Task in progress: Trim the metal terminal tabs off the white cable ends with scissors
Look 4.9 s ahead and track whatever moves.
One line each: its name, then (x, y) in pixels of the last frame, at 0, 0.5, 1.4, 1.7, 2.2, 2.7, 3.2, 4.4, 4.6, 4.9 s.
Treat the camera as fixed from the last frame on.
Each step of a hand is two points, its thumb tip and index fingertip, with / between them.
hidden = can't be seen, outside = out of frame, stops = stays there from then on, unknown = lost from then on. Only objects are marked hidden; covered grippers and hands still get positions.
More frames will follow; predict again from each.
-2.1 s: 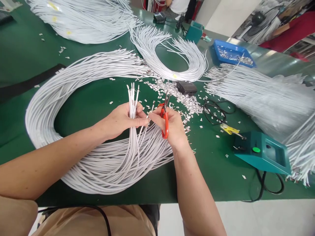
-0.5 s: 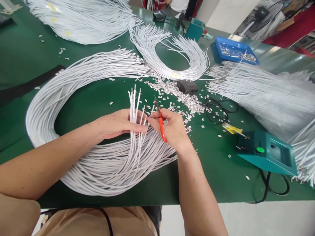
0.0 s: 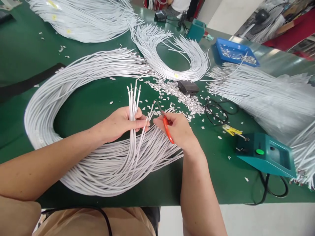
red-handled scissors: (165, 121) (158, 128) (169, 116) (167, 116) (165, 116) (163, 118) (167, 116) (178, 111) (179, 110) (183, 111)
small bunch of white cables: (133, 123) (133, 123) (134, 124) (134, 124) (133, 123) (133, 123) (134, 122) (137, 120) (140, 116) (142, 117)
left hand: (149, 123)/(134, 120) (148, 125)/(133, 120) (150, 124)/(136, 120) (150, 125)/(136, 120) (149, 123)/(135, 119) (149, 124)/(134, 119) (148, 120)/(149, 117) (154, 116)/(153, 106) (160, 115)/(163, 98) (161, 115)/(164, 101)
right hand: (154, 122)/(163, 129) (156, 128)/(166, 134) (154, 116)/(150, 115) (150, 119)/(152, 121) (151, 116)/(148, 117) (148, 118)/(151, 120) (155, 114)/(156, 118) (162, 105)/(161, 110) (164, 105)/(162, 109) (169, 106)/(165, 105)

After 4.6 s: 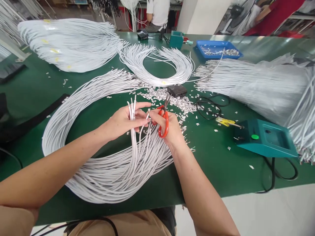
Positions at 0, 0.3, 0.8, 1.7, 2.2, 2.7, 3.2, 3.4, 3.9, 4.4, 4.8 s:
red-handled scissors: (163, 114) (168, 114) (161, 118) (155, 120) (154, 120) (164, 118) (164, 116) (161, 119) (154, 124) (154, 123) (166, 118)
left hand: (149, 121)/(150, 106) (151, 121)/(153, 108) (151, 122)/(151, 109) (149, 119)/(147, 108) (149, 120)/(147, 108) (149, 119)/(145, 116) (151, 121)/(148, 109) (150, 120)/(147, 114) (149, 120)/(147, 119) (149, 119)/(148, 120) (151, 121)/(151, 125)
right hand: (150, 113)/(150, 116) (155, 112)/(153, 112) (151, 116)/(150, 118) (156, 120)/(158, 125) (156, 119)/(160, 126) (156, 113)/(155, 115) (156, 116)/(151, 114) (156, 117)/(156, 122) (153, 123)/(159, 130) (154, 122)/(158, 129) (153, 116)/(149, 113)

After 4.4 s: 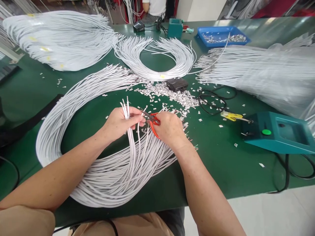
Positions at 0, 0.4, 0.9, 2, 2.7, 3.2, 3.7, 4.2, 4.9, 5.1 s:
red-handled scissors: (152, 120) (164, 114) (159, 115) (158, 115) (158, 116) (156, 117) (153, 121) (152, 123) (152, 123) (156, 123)
small bunch of white cables: (129, 125) (132, 127) (131, 125) (134, 129) (132, 129) (133, 129) (129, 126) stops
left hand: (145, 117)/(145, 117) (147, 119)/(148, 123) (148, 121)/(144, 120) (146, 125)/(148, 106) (145, 129)/(146, 110) (145, 126)/(148, 113) (143, 119)/(139, 109) (144, 121)/(138, 111) (141, 119)/(128, 118) (140, 118)/(127, 118)
right hand: (152, 119)/(157, 127) (149, 113)/(145, 110) (145, 114)/(149, 118) (146, 112)/(147, 116) (146, 114)/(151, 121) (142, 118)/(145, 122) (150, 122)/(162, 127) (150, 123)/(159, 130) (148, 123)/(156, 130) (149, 121)/(156, 127)

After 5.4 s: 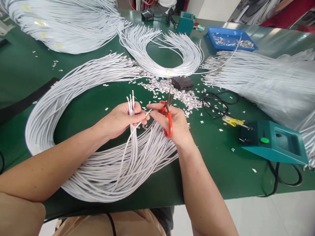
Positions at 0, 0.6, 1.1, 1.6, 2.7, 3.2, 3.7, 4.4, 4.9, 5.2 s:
red-handled scissors: (167, 113) (171, 110) (172, 108) (177, 108) (156, 117) (154, 118) (154, 117) (168, 110) (173, 109) (161, 114)
small bunch of white cables: (133, 121) (132, 121) (136, 123) (139, 125) (131, 121) stops
left hand: (148, 116)/(133, 115) (148, 117)/(133, 114) (145, 124)/(150, 110) (151, 124)/(152, 110) (149, 115)/(146, 110) (149, 116)/(144, 114) (144, 113)/(146, 112) (149, 114)/(150, 117) (149, 114)/(145, 107) (148, 112)/(146, 106)
right hand: (152, 112)/(149, 108) (154, 107)/(157, 117) (162, 108)/(163, 112) (164, 101)/(161, 101) (150, 116)/(161, 124) (153, 118)/(157, 125) (151, 117)/(157, 124) (151, 109)/(151, 111) (156, 105)/(159, 116) (157, 112)/(162, 119)

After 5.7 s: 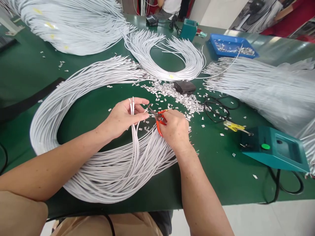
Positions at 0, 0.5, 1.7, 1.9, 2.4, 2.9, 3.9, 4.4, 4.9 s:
red-handled scissors: (158, 118) (158, 119) (163, 115) (155, 120) (151, 124) (158, 126) (153, 121) (147, 127) (147, 126)
small bunch of white cables: (134, 123) (132, 124) (128, 122) (134, 124) (131, 131) (135, 138) (126, 135) stops
left hand: (150, 115)/(148, 104) (149, 116)/(146, 105) (145, 104)/(143, 100) (147, 106)/(147, 104) (133, 111)/(134, 112) (144, 140)/(142, 128) (141, 129)/(127, 126) (139, 128)/(129, 125) (138, 127)/(127, 125)
right hand: (161, 117)/(161, 123) (163, 116)/(162, 123) (165, 113)/(164, 118) (152, 117)/(151, 121) (141, 125)/(137, 122) (141, 123)/(141, 125) (143, 122)/(148, 126) (145, 126)/(150, 131) (146, 126)/(151, 130)

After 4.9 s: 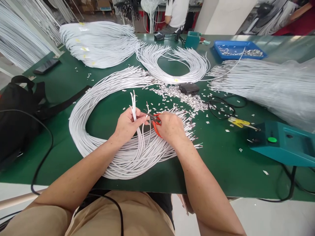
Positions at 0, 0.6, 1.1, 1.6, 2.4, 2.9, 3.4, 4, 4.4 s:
red-handled scissors: (155, 121) (165, 113) (164, 114) (172, 108) (165, 112) (163, 116) (172, 112) (173, 109) (181, 105)
small bunch of white cables: (137, 124) (140, 124) (139, 124) (141, 123) (145, 120) stops
left hand: (148, 118)/(139, 117) (150, 119)/(141, 120) (150, 120)/(141, 119) (152, 117)/(150, 115) (157, 113)/(156, 109) (158, 113)/(156, 111) (157, 112)/(156, 114) (159, 114)/(157, 117) (157, 113)/(154, 113)
right hand: (155, 120)/(159, 125) (151, 113)/(151, 115) (152, 108)/(153, 114) (161, 103)/(158, 104) (160, 112)/(163, 117) (161, 115)/(166, 122) (163, 110)/(162, 113) (160, 108)/(163, 112) (169, 97)/(167, 109)

